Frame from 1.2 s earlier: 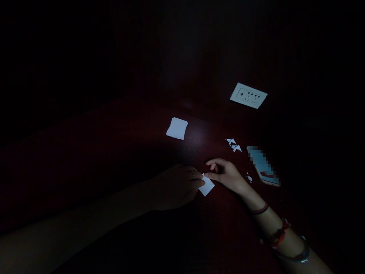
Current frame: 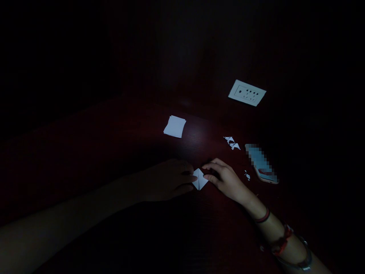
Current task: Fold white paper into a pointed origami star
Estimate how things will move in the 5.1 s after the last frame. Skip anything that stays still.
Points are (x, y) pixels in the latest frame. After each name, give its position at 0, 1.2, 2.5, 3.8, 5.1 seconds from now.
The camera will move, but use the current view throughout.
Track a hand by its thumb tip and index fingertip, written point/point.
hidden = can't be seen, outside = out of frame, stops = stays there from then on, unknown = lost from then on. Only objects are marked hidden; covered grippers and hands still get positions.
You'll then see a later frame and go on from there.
left hand: (192, 188)/(199, 181) (191, 188)/(199, 177) (187, 191)/(199, 184) (193, 189)/(206, 186) (191, 187)/(204, 187)
right hand: (205, 177)/(201, 169) (205, 178)/(205, 174) (212, 183)/(206, 186) (214, 184)/(204, 185) (217, 183)/(205, 181)

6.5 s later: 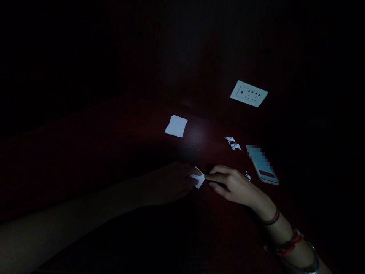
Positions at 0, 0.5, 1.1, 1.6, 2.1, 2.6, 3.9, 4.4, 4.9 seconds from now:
left hand: (192, 190)/(203, 184) (192, 189)/(203, 186) (190, 176)/(204, 170) (191, 184)/(202, 178) (191, 189)/(203, 184) (193, 191)/(204, 185) (194, 190)/(205, 182) stops
right hand: (213, 185)/(204, 179) (213, 182)/(204, 177) (215, 182)/(208, 170) (211, 183)/(203, 178) (213, 181)/(205, 176) (208, 173)/(205, 176) (204, 169)/(202, 171) (213, 180)/(204, 179) (212, 180)/(200, 179)

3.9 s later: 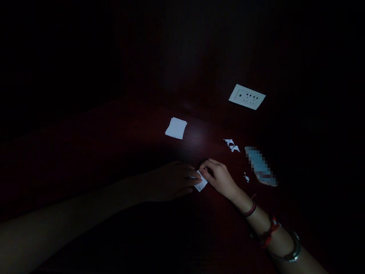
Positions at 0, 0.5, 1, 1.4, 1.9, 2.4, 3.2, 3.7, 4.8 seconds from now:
left hand: (192, 191)/(203, 182) (190, 190)/(203, 182) (190, 189)/(202, 180) (190, 189)/(201, 181) (190, 187)/(201, 181) (190, 187)/(202, 182) (190, 182)/(198, 177) (194, 190)/(201, 184) (191, 186)/(200, 179)
right hand: (202, 170)/(200, 172) (210, 180)/(202, 180) (209, 181)/(198, 179) (210, 180)/(199, 180) (210, 183)/(200, 182) (214, 179)/(202, 176) (204, 185)/(197, 174) (204, 177)/(202, 175) (205, 178)/(207, 172)

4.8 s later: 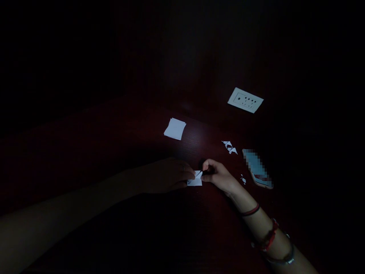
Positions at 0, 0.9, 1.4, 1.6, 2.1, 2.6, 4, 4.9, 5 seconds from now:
right hand: (202, 177)/(204, 172) (202, 176)/(206, 169) (202, 177)/(205, 169) (202, 177)/(206, 169) (201, 177)/(201, 174) (204, 178)/(199, 169) (204, 178)/(201, 180) (205, 181)/(200, 184) (205, 180)/(200, 184)

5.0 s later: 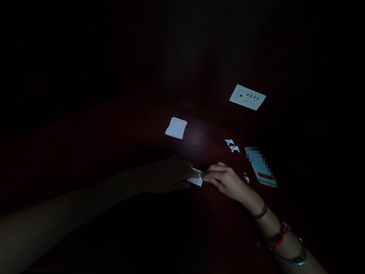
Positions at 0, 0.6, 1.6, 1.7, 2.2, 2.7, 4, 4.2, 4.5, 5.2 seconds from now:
right hand: (207, 180)/(203, 184) (207, 178)/(203, 183) (212, 184)/(204, 179) (215, 181)/(206, 175) (211, 182)/(200, 179) (217, 181)/(208, 181) (207, 177)/(200, 176) stops

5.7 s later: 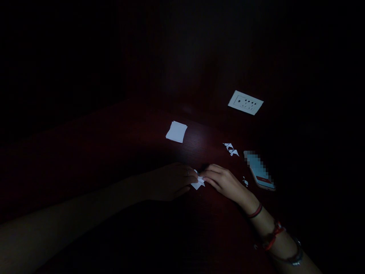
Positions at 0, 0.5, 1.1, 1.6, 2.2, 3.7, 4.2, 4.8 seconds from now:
right hand: (205, 180)/(200, 179) (205, 176)/(202, 178) (204, 175)/(202, 177) (203, 173)/(201, 175) (202, 172)/(201, 175) (204, 172)/(204, 173) (208, 181)/(198, 177) (211, 179)/(198, 177)

